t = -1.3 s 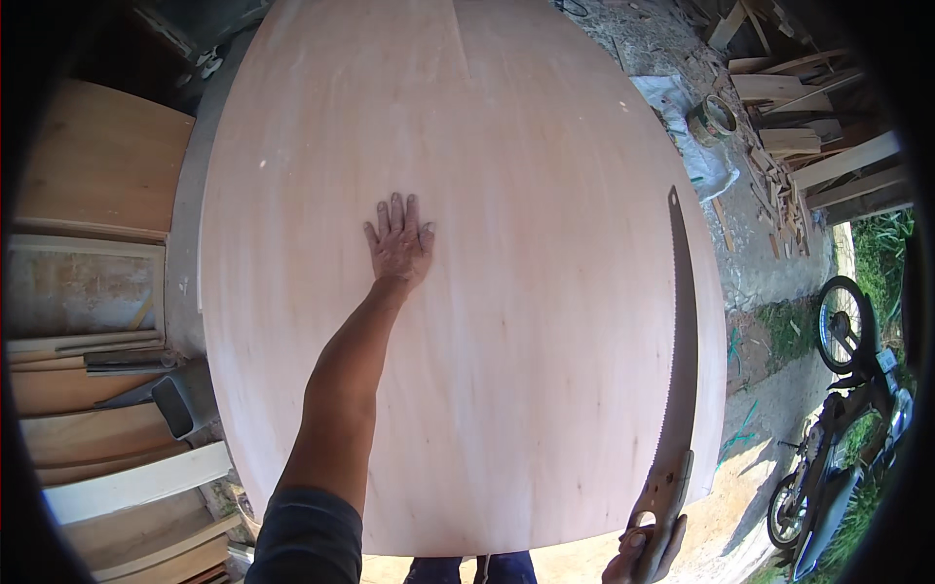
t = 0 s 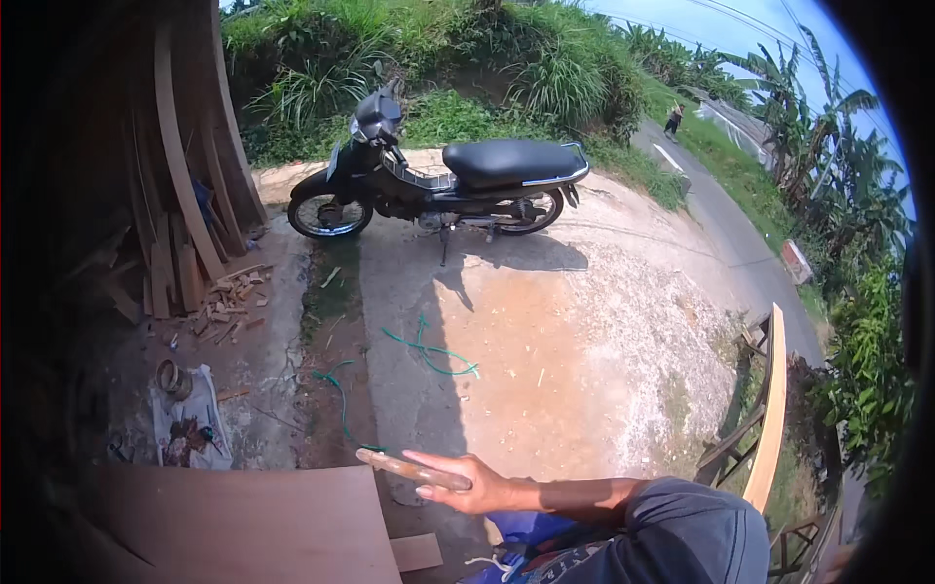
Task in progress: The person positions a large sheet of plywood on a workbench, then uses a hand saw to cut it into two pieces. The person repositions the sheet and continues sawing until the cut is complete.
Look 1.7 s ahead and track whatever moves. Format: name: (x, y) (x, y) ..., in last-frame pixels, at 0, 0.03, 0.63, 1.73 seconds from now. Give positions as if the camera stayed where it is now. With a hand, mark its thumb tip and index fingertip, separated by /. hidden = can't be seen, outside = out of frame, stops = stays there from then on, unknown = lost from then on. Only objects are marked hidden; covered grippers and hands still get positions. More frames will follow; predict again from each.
hand saw with wooden handle: (402, 466) (413, 459) (352, 363) (197, 377)
large plywood sheet: (226, 529) (226, 529) (148, 417) (165, 572)
left hand: (415, 580)/(423, 579) (417, 567)/(424, 567) (400, 519)/(406, 519) (353, 471)/(343, 466)
right hand: (439, 485)/(426, 443) (438, 480)/(422, 438) (406, 368)/(401, 353) (208, 333)/(219, 335)

